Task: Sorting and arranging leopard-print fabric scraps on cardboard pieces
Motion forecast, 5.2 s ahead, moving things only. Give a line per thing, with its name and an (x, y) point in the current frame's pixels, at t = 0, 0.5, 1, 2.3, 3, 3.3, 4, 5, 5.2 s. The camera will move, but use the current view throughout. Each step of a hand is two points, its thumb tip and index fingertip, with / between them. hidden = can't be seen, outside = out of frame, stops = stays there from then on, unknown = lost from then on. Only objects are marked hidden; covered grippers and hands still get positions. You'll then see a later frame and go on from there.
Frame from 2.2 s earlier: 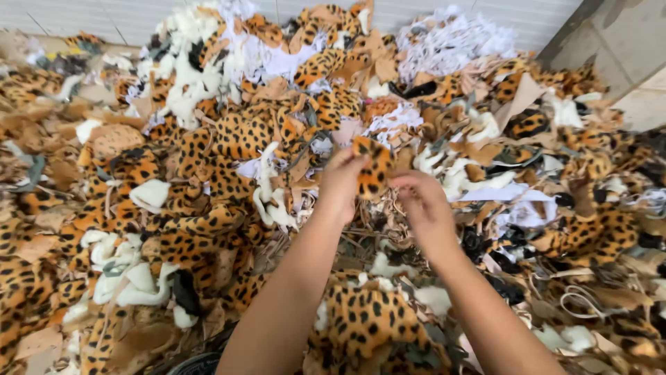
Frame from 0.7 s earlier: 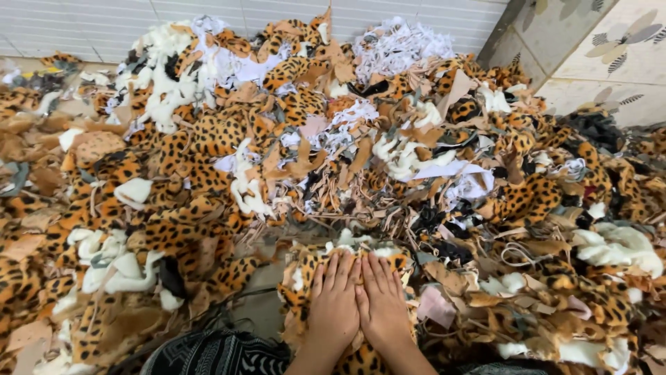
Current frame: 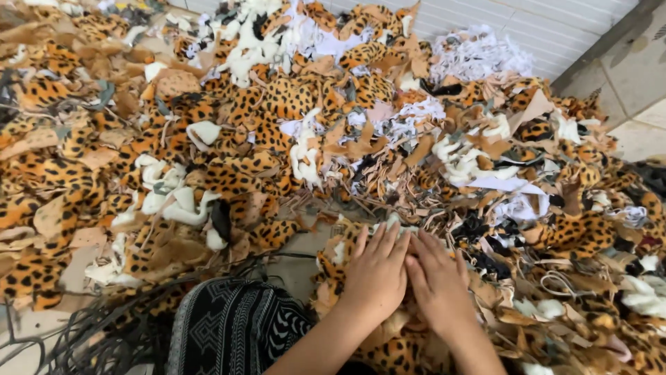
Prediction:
large leopard-print fabric piece: (338, 94) (338, 94) (333, 135) (447, 245) (481, 308) (470, 252) (390, 292) (403, 283) (403, 283)
left hand: (412, 258)/(409, 229) (337, 109)/(317, 83) (348, 180)/(340, 166) (416, 236)/(409, 242) (495, 267)/(485, 266) (477, 231)/(443, 195) (360, 307)/(364, 262) (400, 269)/(397, 238) (406, 275)/(404, 244)
right hand: (406, 260)/(411, 234) (363, 122)/(380, 104) (357, 160)/(366, 133) (491, 246)/(474, 247) (567, 290)/(465, 245) (511, 275)/(515, 232) (402, 319)/(412, 279) (404, 265)/(411, 240) (407, 266)/(413, 243)

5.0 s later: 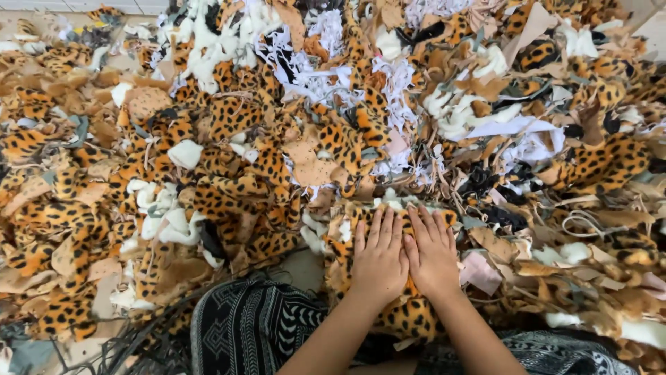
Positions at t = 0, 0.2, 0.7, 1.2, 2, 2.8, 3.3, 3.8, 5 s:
irregular leopard-print fabric scrap: (339, 141) (339, 141) (340, 135) (387, 131) (557, 117) outside outside (557, 170) (491, 288)
left hand: (402, 243)/(392, 211) (407, 250)/(400, 217) (343, 166)/(347, 155) (317, 145)/(363, 154) (559, 105)/(548, 86) (575, 211)/(558, 209) (496, 216)/(511, 212) (479, 122)/(502, 140) (434, 261)/(435, 251)
right hand: (406, 237)/(410, 209) (407, 239)/(411, 212) (366, 170)/(357, 156) (424, 122)/(418, 102) (589, 168)/(607, 142) outside outside (595, 190)/(586, 176) (555, 292)/(508, 262)

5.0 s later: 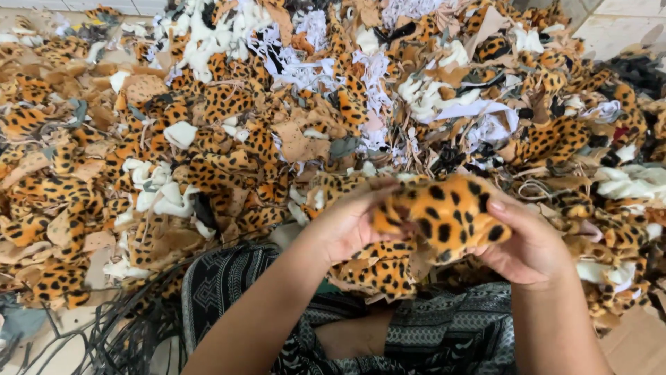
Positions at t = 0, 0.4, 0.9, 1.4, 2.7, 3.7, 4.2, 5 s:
irregular leopard-print fabric scrap: (442, 214) (379, 235) (387, 219) (408, 204) (392, 260) (385, 256) stops
left hand: (398, 196)/(400, 193) (353, 223)/(360, 202) (378, 242)/(376, 195) (368, 204)/(376, 206) (368, 252)/(373, 236) (411, 308)/(422, 268) (406, 316)/(420, 273) (372, 233)/(367, 201)
right hand: (488, 208)/(456, 194) (412, 260)/(414, 238) (396, 232)/(390, 215) (426, 202)/(436, 186) (425, 266)/(430, 252) (417, 222)/(418, 219) (426, 185)/(427, 189) (414, 229)/(418, 230)

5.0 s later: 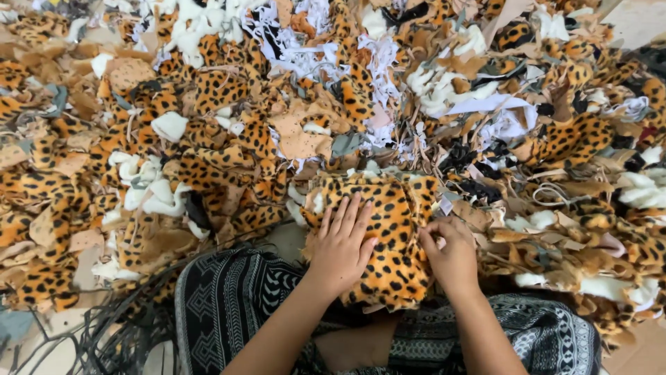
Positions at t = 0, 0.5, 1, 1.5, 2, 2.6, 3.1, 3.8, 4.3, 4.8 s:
cardboard piece with blue wave print: hidden hidden hidden outside outside outside outside (546, 200) (372, 222) (372, 221)
left hand: (376, 238)/(371, 203) (380, 205)/(371, 180) (376, 204)/(369, 178) (495, 217)/(499, 187) outside outside outside (455, 170)/(466, 143) (307, 196)/(308, 173) (351, 208)/(363, 174)
right hand: (421, 232)/(425, 233) (383, 203)/(385, 176) (381, 201)/(383, 175) (486, 221)/(490, 184) outside outside outside (607, 229)/(612, 223) (436, 235)/(436, 219) (441, 205)/(447, 185)

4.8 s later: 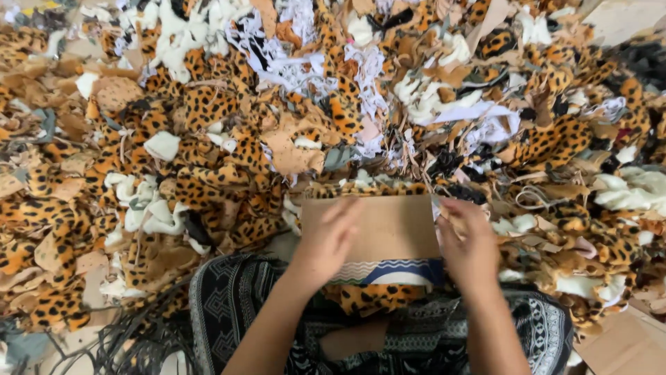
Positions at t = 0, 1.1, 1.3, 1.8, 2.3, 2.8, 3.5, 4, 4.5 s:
dark gray plastic strap: hidden hidden hidden (442, 217) (438, 217) (431, 218) (396, 219) (369, 208) (369, 205)
left hand: (353, 229)/(363, 197) (394, 255)/(388, 210) (396, 255)/(390, 211) (397, 254)/(393, 209) (398, 254)/(394, 209) (399, 256)/(395, 210) (398, 258)/(379, 206) (321, 213)/(331, 173) (289, 225)/(285, 228)
right hand: (437, 221)/(443, 202) (424, 239)/(417, 224) (443, 231)/(451, 222) (467, 228)/(466, 224) (430, 258)/(430, 262) (433, 225)/(435, 220) (377, 227)/(365, 229) (355, 214)/(345, 210) (348, 217)/(342, 212)

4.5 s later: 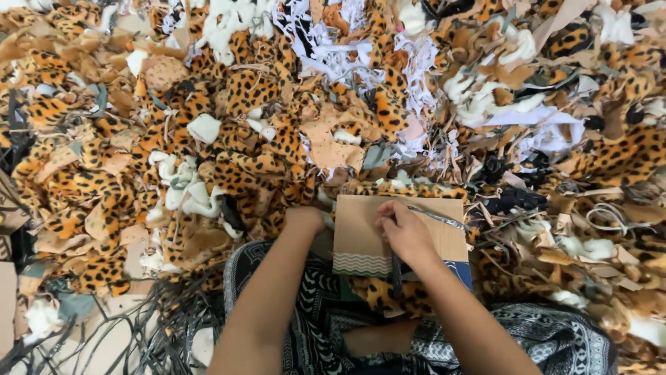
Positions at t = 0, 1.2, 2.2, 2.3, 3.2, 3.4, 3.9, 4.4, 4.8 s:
cardboard piece with blue wave print: (401, 237) (401, 237) (401, 237) (401, 237) (399, 240) (398, 241) (398, 244) (407, 244) (412, 249)
dark gray plastic strap: (406, 210) (407, 205) (415, 215) (413, 219) (423, 227) (428, 235) (405, 228) (410, 229) (416, 231)
left hand: (319, 220)/(313, 221) (388, 226)/(383, 193) (422, 211)/(406, 234) (426, 212)/(414, 232) (418, 236)/(425, 219) (445, 233)/(434, 249) (407, 222)/(409, 221) (411, 221)/(413, 223) (411, 237)/(400, 231)
right hand: (383, 220)/(377, 214) (406, 206)/(400, 220) (490, 274)/(488, 267) (426, 278)/(410, 267) (377, 258)/(388, 243) (375, 259)/(386, 241) (381, 265)/(391, 238) (424, 222)/(421, 217) (455, 222)/(454, 218)

